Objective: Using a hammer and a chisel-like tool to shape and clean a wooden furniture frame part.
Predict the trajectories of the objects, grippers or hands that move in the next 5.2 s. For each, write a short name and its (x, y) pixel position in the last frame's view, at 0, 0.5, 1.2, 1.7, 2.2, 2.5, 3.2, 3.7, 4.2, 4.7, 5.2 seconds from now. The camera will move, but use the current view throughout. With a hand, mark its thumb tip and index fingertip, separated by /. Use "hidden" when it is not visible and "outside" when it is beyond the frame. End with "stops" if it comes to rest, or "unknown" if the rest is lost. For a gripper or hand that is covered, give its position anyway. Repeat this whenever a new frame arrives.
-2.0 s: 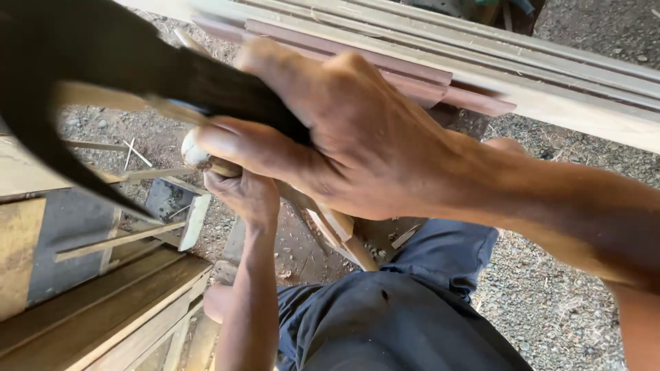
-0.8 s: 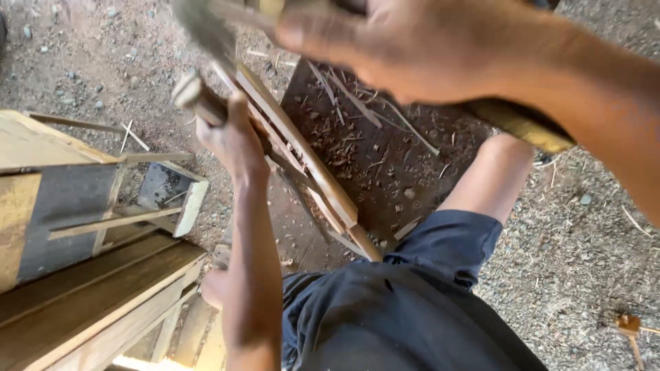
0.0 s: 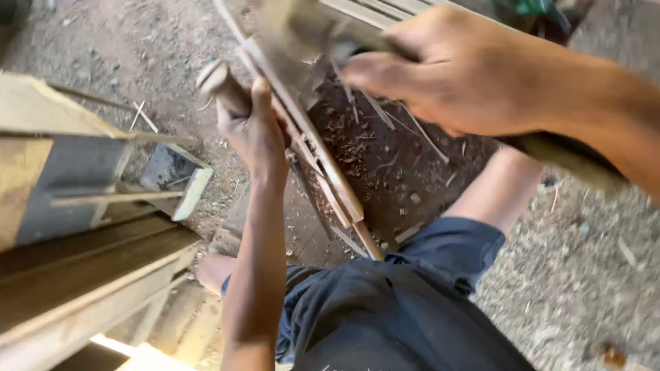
claw hammer: (412, 67) (483, 87) (440, 98) (385, 103) (265, 124) (403, 92) (376, 54) (344, 82) (395, 125) (508, 202) (521, 214)
wide chisel with round wooden handle: (242, 105) (236, 125) (253, 152) (252, 160) (256, 160) (253, 135) (280, 111) (281, 95) (272, 124) (298, 124) (385, 164)
left hand: (264, 95)/(253, 100) (248, 104)/(231, 95) (258, 122)/(261, 129) (246, 127)/(254, 137) (248, 123)/(253, 129) (264, 110)/(269, 115) (299, 86)/(293, 91) (313, 88)/(301, 77) (291, 103)/(284, 106) (325, 119)/(308, 100) (416, 202)/(421, 197)
right hand: (368, 100)/(417, 112) (444, 74)/(463, 99) (420, 101)/(441, 119) (369, 119)/(405, 130) (263, 141)/(309, 123) (245, 98)/(268, 84) (332, 95)/(370, 82) (349, 97)/(373, 68) (382, 135)/(418, 125) (484, 191)/(494, 211) (504, 198)/(508, 212)

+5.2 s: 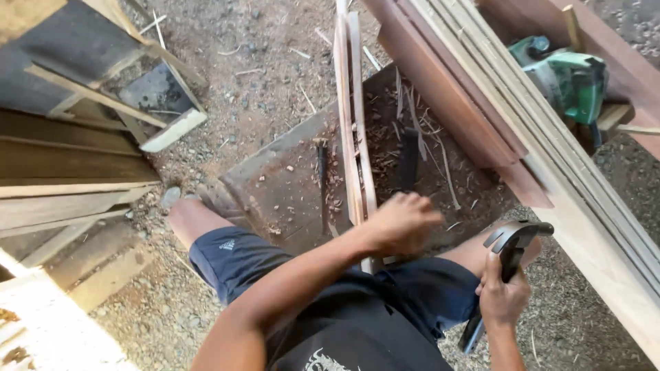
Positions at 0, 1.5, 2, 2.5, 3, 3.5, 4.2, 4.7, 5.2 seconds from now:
claw hammer: (500, 273) (471, 319) (448, 359) (442, 302) (448, 276) (445, 337) (444, 300) (450, 302) (466, 312)
narrow chisel with frayed handle: (323, 185) (378, 261) (370, 240) (372, 231) (370, 216) (378, 236) (374, 232) (371, 241) (370, 232)
left hand: (417, 226)/(421, 223) (424, 278)/(387, 273) (402, 251)/(375, 252) (404, 238)/(381, 244) (397, 229)/(376, 227) (405, 237)/(380, 244) (403, 228)/(383, 243) (400, 241)/(379, 252) (396, 235)/(377, 243)
right hand: (493, 254)/(489, 267) (445, 329)/(452, 337) (424, 323)/(443, 329) (441, 289)/(460, 298) (448, 274)/(463, 281) (445, 334)/(454, 318) (446, 287)/(460, 295) (444, 289)/(458, 291) (448, 289)/(468, 295)

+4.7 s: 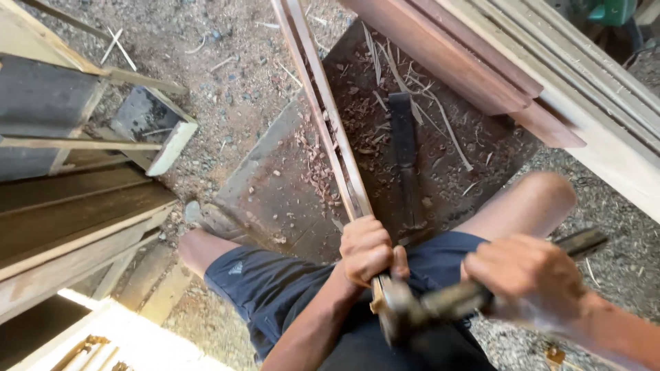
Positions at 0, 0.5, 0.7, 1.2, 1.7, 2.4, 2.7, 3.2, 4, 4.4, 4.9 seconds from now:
claw hammer: (469, 294) (487, 308) (490, 313) (467, 275) (453, 273) (474, 296) (463, 293) (472, 302) (487, 352) (461, 301) (465, 290)
narrow chisel with frayed handle: (367, 249) (365, 238) (366, 239) (361, 237) (358, 235) (358, 232) (354, 219) (357, 219) (370, 264) (368, 260) (374, 257)
left hand: (399, 243)/(377, 261) (395, 234)/(373, 250) (398, 234)/(376, 251) (390, 223)/(372, 243) (387, 227)/(365, 244) (385, 225)/(366, 240) (382, 215)/(363, 231) (382, 200)/(361, 217) (404, 257)/(379, 272) (403, 255)/(377, 270) (407, 255)/(386, 269)
right hand: (461, 281)/(477, 279) (464, 284)/(487, 287) (464, 283)/(491, 293) (455, 269)/(478, 266) (443, 265)/(471, 269) (444, 252)/(463, 260) (441, 264)/(461, 262) (461, 302)/(462, 292) (447, 306)/(479, 318) (452, 289)/(476, 292) (455, 292)/(482, 288)

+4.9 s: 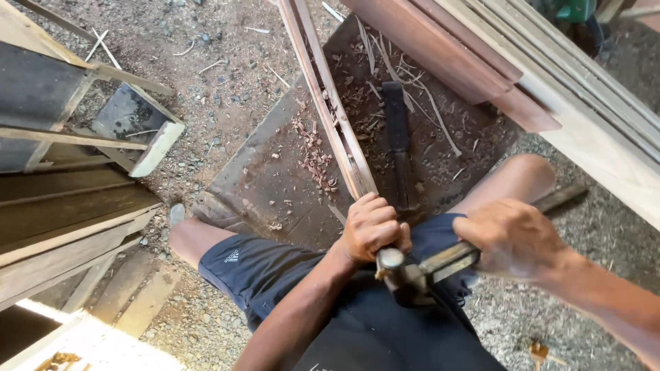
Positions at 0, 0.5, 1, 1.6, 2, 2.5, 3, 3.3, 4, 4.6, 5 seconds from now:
claw hammer: (459, 256) (487, 307) (479, 302) (472, 276) (454, 250) (467, 260) (492, 273) (462, 252) (447, 233) (443, 241) (452, 278)
narrow chisel with frayed handle: (373, 227) (361, 206) (369, 223) (370, 218) (369, 215) (371, 208) (369, 202) (366, 207) (359, 196) (294, 87) (363, 242)
left hand: (404, 224)/(385, 237) (393, 199)/(372, 216) (390, 212)/(369, 227) (396, 199)/(373, 215) (398, 196)/(377, 211) (396, 191)/(376, 207) (394, 188)/(375, 202) (393, 194)/(372, 206) (389, 193)/(372, 204) (324, 56)/(321, 85) (407, 230)/(384, 244)
right hand: (450, 259)/(475, 252) (446, 279)/(474, 283) (446, 271)/(472, 277) (454, 250)/(474, 254) (460, 238)/(480, 243) (449, 240)/(472, 232) (450, 251)/(464, 248) (445, 224)/(460, 233) (438, 222)/(455, 217) (441, 227)/(454, 231) (443, 259)/(466, 266)

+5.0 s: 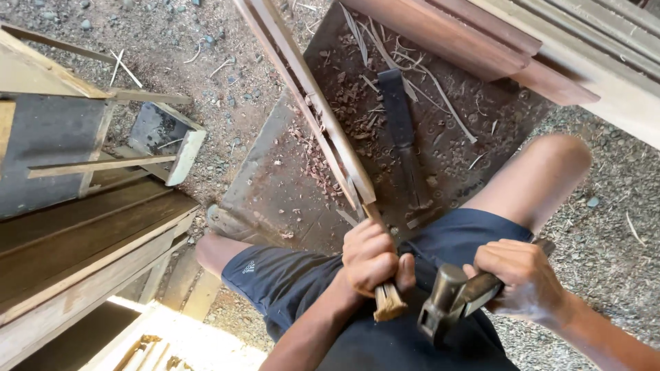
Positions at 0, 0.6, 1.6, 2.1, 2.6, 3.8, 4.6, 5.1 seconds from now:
claw hammer: (474, 292) (469, 291) (476, 236) (471, 231) (463, 235) (484, 239) (490, 237) (489, 238)
narrow chisel with frayed handle: (372, 258) (364, 238) (223, 169) (259, 177) (267, 173) stops
grooved wooden frame part: (309, 103) (309, 103) (309, 103) (309, 103) (309, 103) (144, 62) (305, 93) (308, 114)
left hand: (410, 252)/(386, 270) (394, 225)/(379, 248) (237, 122)/(248, 137) (245, 157)/(245, 162) (307, 131)/(281, 103) (179, 51)/(139, 28) (323, 90)/(270, 63) (338, 120)/(282, 95)
right hand: (464, 269)/(490, 278) (449, 275)/(474, 268) (472, 248)/(495, 253) (468, 243)/(492, 243) (463, 243)/(487, 245) (477, 242)/(497, 249) (493, 243)/(510, 243) (487, 239)/(508, 244)

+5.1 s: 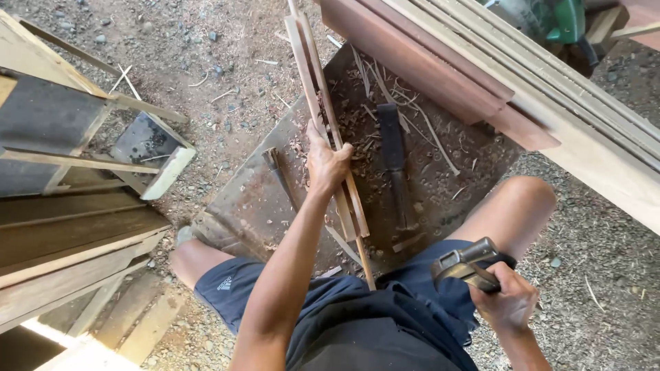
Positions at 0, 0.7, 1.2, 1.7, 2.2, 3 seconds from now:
claw hammer: (472, 270) (443, 257) (442, 248) (519, 289) (511, 276) (486, 235)
wide chisel with round wooden handle: (396, 165) (396, 165) (396, 165) (404, 168) (442, 136) (271, 109)
grooved wooden frame part: (326, 132) (324, 124) (324, 124) (324, 124) (324, 124) (339, 129)
left hand: (347, 145)/(302, 118) (350, 251)/(357, 231) (505, 369)/(493, 346) (425, 215)/(428, 194) (444, 163)/(464, 139) (335, 108)/(316, 26)
right hand: (471, 270)/(489, 277) (457, 215)/(476, 220) (444, 266)/(464, 260) (489, 285)/(507, 294) (491, 275)/(508, 269) (473, 246)/(493, 257)

